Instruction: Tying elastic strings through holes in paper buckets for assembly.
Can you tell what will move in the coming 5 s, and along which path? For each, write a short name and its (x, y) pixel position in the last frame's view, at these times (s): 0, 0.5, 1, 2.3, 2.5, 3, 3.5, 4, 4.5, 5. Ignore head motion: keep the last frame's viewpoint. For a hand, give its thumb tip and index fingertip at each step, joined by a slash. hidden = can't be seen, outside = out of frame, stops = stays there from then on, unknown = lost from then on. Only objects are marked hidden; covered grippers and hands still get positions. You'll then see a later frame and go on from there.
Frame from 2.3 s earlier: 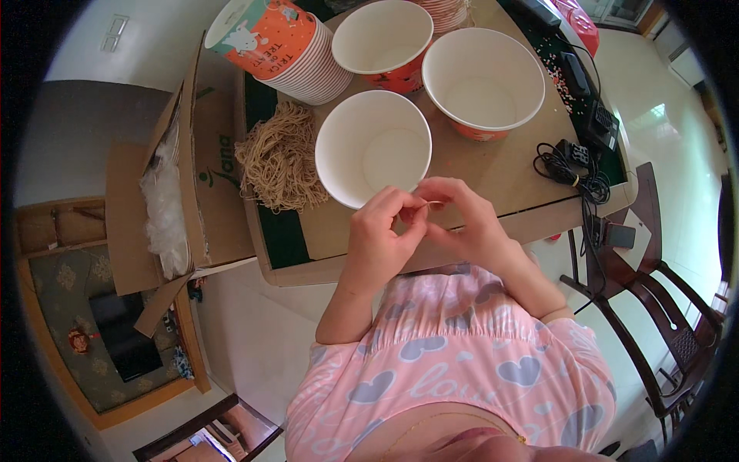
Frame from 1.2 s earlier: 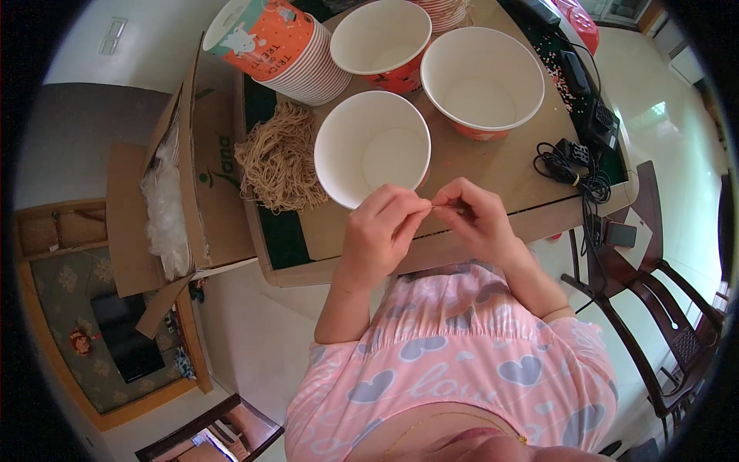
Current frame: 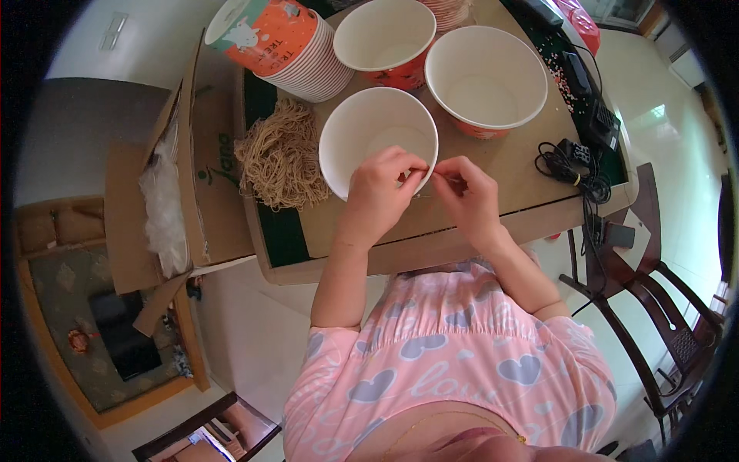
orange paper bucket with white interior: (379, 146) (374, 150) (365, 153) (358, 177) (358, 177) (361, 169) (362, 168) (356, 173) stops
tan elastic string: (428, 178) (419, 214) (426, 186) (411, 195) (415, 198) (424, 158) (423, 156) (416, 159) (406, 181) (404, 180)
left hand: (417, 170)/(419, 164) (392, 148)/(397, 149) (429, 177)/(418, 151) (392, 198)/(393, 210) (394, 187)/(393, 197) (422, 176)/(417, 186) (421, 175)/(416, 184) (416, 178)/(407, 185) (393, 196)/(399, 186) (386, 168)/(392, 178)
right hand: (431, 179)/(439, 174) (428, 164)/(426, 149) (423, 150)/(425, 143) (422, 184)/(424, 178) (424, 176)/(426, 173) (444, 146)/(443, 144) (430, 136)/(436, 143) (433, 151)/(432, 145) (412, 169)/(406, 163) (412, 179)/(411, 173)

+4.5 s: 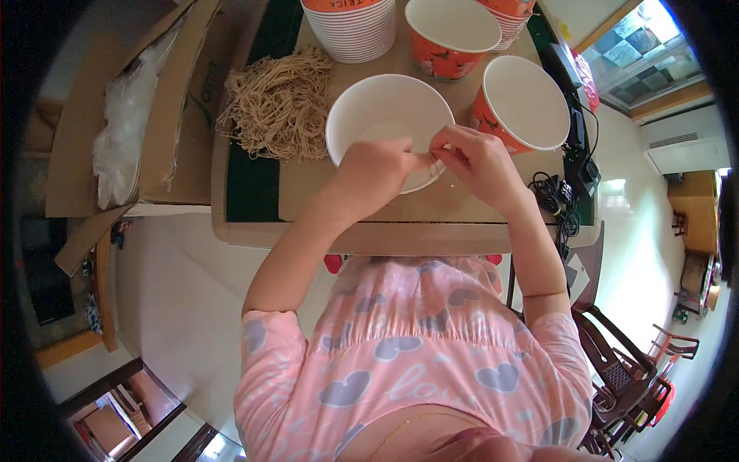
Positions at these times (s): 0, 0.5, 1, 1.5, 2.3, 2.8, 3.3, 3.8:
orange paper bucket with white interior: (390, 134) (387, 134) (371, 144) stops
tan elastic string: (432, 162) (433, 159) (422, 157) (420, 147) (417, 147) (407, 146) (400, 146) (400, 146)
left hand: (413, 171)/(421, 164) (424, 141)/(425, 153) (416, 136)/(418, 149) (415, 138)/(419, 148) (411, 150)/(414, 143) (394, 147)/(397, 142) stops
right hand: (442, 153)/(439, 144) (437, 162)/(438, 156) (435, 155)/(440, 148) (428, 152)/(430, 144) (422, 152)/(428, 151) (417, 160)/(424, 141) (409, 155)/(414, 148) (409, 155)/(416, 148)

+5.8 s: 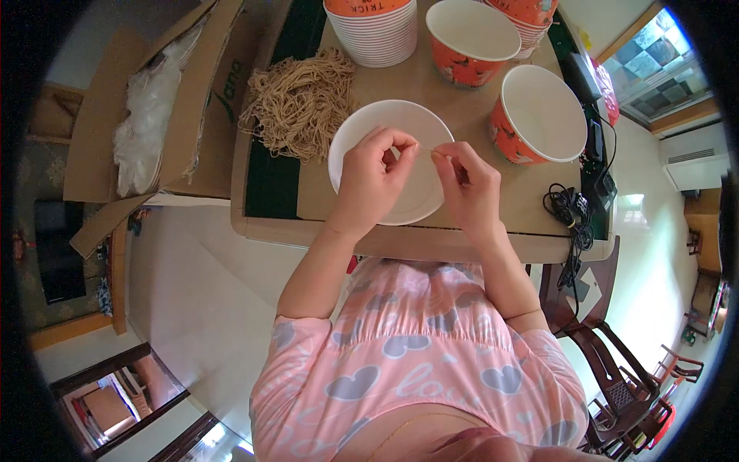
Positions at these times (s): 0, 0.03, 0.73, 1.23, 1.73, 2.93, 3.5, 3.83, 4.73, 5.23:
orange paper bucket with white interior: (393, 161) (392, 161) (393, 160) (392, 161) (390, 161) (391, 164) (391, 170) (384, 167) (383, 161) (385, 142)
tan elastic string: (425, 150) (426, 150) (433, 151) (434, 155) (429, 157) (441, 165) (438, 155) (427, 143) (345, 116) (375, 181)
left hand: (415, 148)/(414, 147) (416, 149)/(414, 149) (422, 151)/(421, 147) (424, 155)/(425, 140) (422, 160)/(425, 151) (414, 179)/(409, 177) (414, 133)/(415, 147) (391, 106)/(404, 124) (321, 124)/(338, 129) (410, 206)/(405, 194)
right hand: (435, 158)/(439, 155) (436, 158)/(439, 155) (440, 157)/(440, 153) (442, 160)/(442, 155) (442, 163)/(442, 159) (456, 168)/(459, 164) (451, 186)/(456, 185) (451, 188)/(460, 176) (419, 106)/(407, 85) (439, 232)/(436, 211)

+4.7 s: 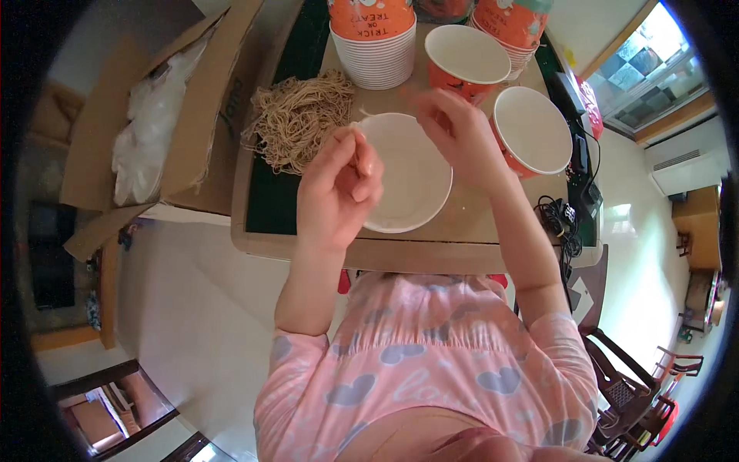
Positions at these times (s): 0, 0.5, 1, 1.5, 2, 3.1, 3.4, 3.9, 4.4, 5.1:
orange paper bucket with white interior: (393, 172) (392, 157) (400, 151) (409, 152) (399, 150) (411, 135) (409, 134) (406, 142) stops
tan elastic string: (363, 129) (382, 192) (390, 206) (411, 222) (415, 198) (440, 162) (440, 160) (446, 205) (449, 204) (447, 174)
left hand: (340, 135)/(356, 140) (414, 216)/(410, 205) (370, 184)/(386, 191) (394, 205)/(412, 218) (403, 223)/(401, 205) (444, 160)/(439, 152) (443, 159)/(438, 152) (434, 191)/(442, 162) (447, 202)/(444, 197) (433, 165)/(436, 157)
right hand: (423, 124)/(412, 104) (438, 243)/(435, 224) (432, 225)/(424, 202) (433, 224)/(423, 216) (455, 198)/(449, 178) (448, 195)/(451, 163) (453, 195)/(455, 160) (465, 199)/(467, 180) (451, 213)/(455, 193) (449, 180)/(457, 177)

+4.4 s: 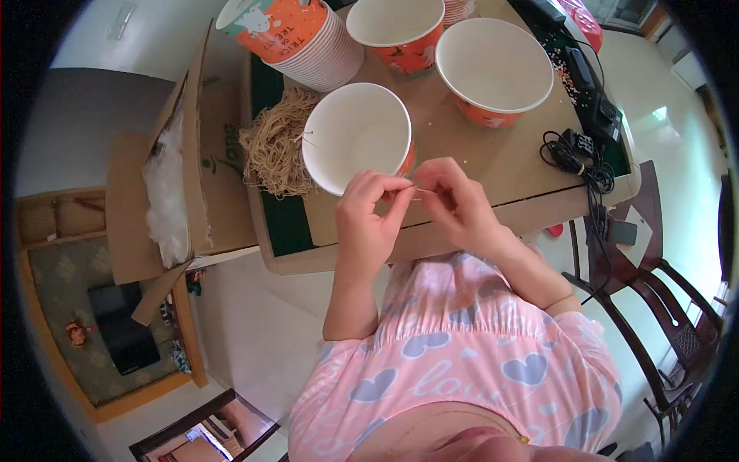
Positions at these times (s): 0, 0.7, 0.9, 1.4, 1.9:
tan elastic string: (416, 188) (414, 153) (413, 152) (402, 168) (395, 178)
left hand: (412, 188)/(405, 184) (394, 151)/(395, 142) (395, 153)/(396, 144) (398, 147)/(395, 146) (392, 197)/(384, 181)
right hand: (425, 195)/(420, 174) (421, 158)/(427, 151) (420, 158)/(426, 150) (423, 151)/(425, 137) (414, 155)/(415, 146)

